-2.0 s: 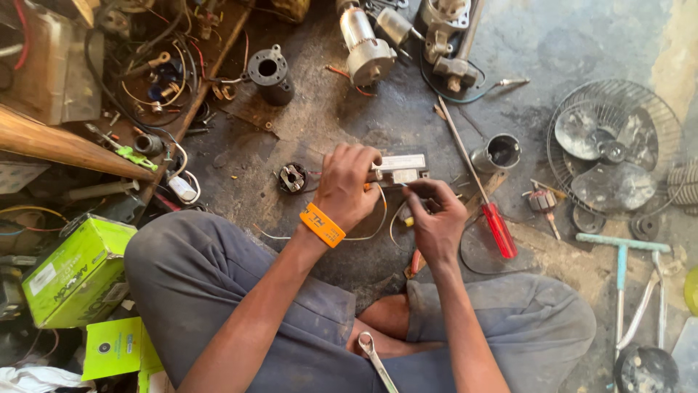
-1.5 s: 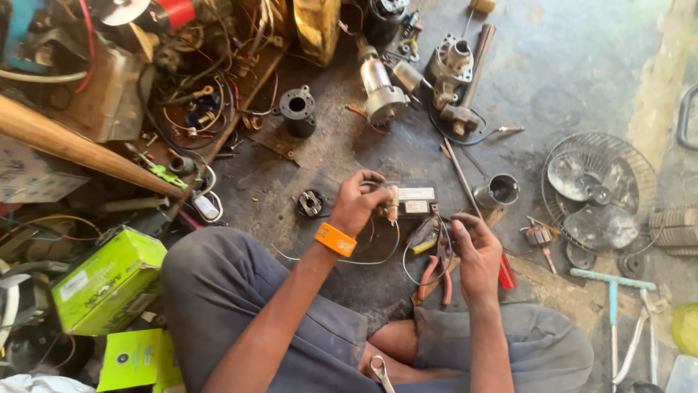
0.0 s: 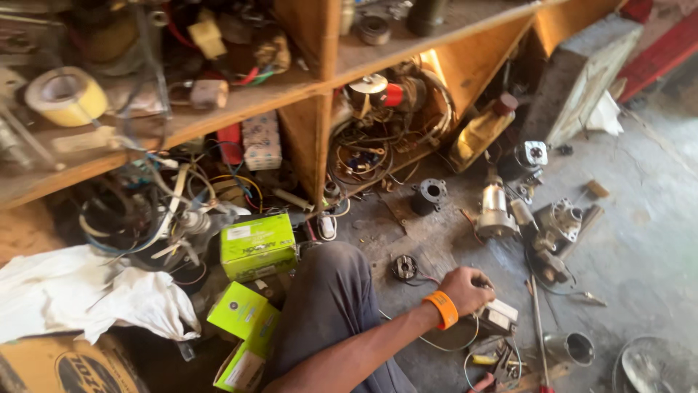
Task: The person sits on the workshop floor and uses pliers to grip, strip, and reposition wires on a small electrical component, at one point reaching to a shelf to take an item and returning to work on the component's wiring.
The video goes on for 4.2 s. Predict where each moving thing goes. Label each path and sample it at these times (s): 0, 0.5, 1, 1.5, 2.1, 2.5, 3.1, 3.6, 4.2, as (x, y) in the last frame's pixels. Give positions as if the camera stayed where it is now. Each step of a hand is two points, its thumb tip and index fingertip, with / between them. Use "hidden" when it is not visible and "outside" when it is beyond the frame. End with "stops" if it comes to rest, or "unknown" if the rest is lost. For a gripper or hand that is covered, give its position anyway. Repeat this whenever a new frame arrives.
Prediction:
small test bulb: (482, 288) (465, 211) hidden hidden hidden hidden hidden hidden hidden
long pale green wire with bare copper end: (442, 348) (442, 348) (442, 348) (442, 348) (442, 348) (452, 346) (443, 280) (461, 294) (418, 270)
short light blue wire: hidden hidden hidden (470, 388) outside outside outside outside outside
left hand: (491, 294)/(487, 289) (467, 225)/(455, 214) (260, 39)/(225, 12) (485, 287)/(478, 271) (448, 317)/(443, 310) (419, 346)/(422, 343) (430, 273)/(429, 270) (463, 284)/(467, 269) outside

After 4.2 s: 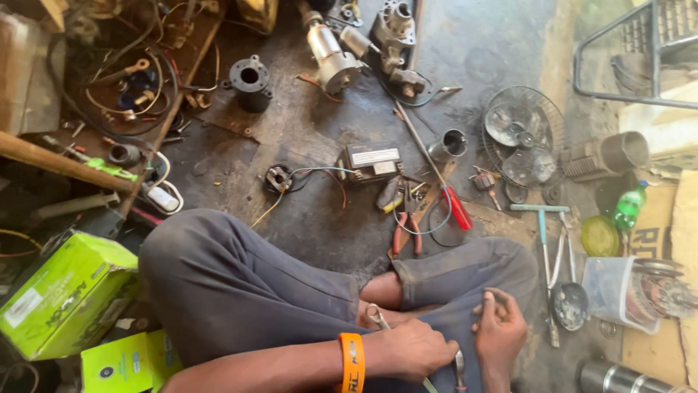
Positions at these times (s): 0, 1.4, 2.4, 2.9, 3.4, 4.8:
silver ring spanner: (406, 354) (342, 227) hidden hidden hidden (370, 244)
ratchet wrench with socket extension: (459, 367) (420, 228) hidden hidden hidden (425, 239)
left hand: (432, 373)/(439, 357) (408, 235)/(404, 234) (406, 230)/(400, 223) (417, 213)/(416, 210) (407, 218)/(410, 214) (409, 239)/(411, 219)
right hand: (490, 297)/(488, 293) (496, 297)/(494, 295) (418, 206)/(424, 189) unknown

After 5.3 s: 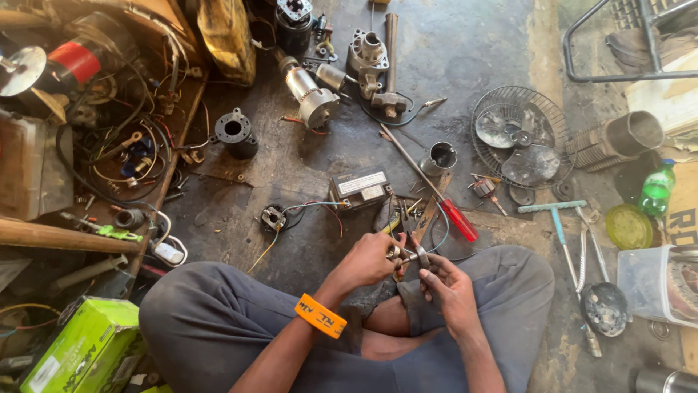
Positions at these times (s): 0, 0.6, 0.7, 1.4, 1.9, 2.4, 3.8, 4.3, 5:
silver ring spanner: (390, 253) (394, 250) (396, 254) (402, 261) hidden hidden (340, 274) stops
left hand: (400, 265)/(405, 259) (401, 266)/(406, 254) (402, 266)/(408, 254) (409, 269)/(416, 258) (410, 265)/(416, 254) (412, 264)/(419, 253) (406, 265)/(406, 255) stops
right hand: (422, 272)/(419, 257) (436, 272)/(423, 258) (433, 273)/(419, 262) (432, 274)/(421, 268) (435, 271)/(422, 262) stops

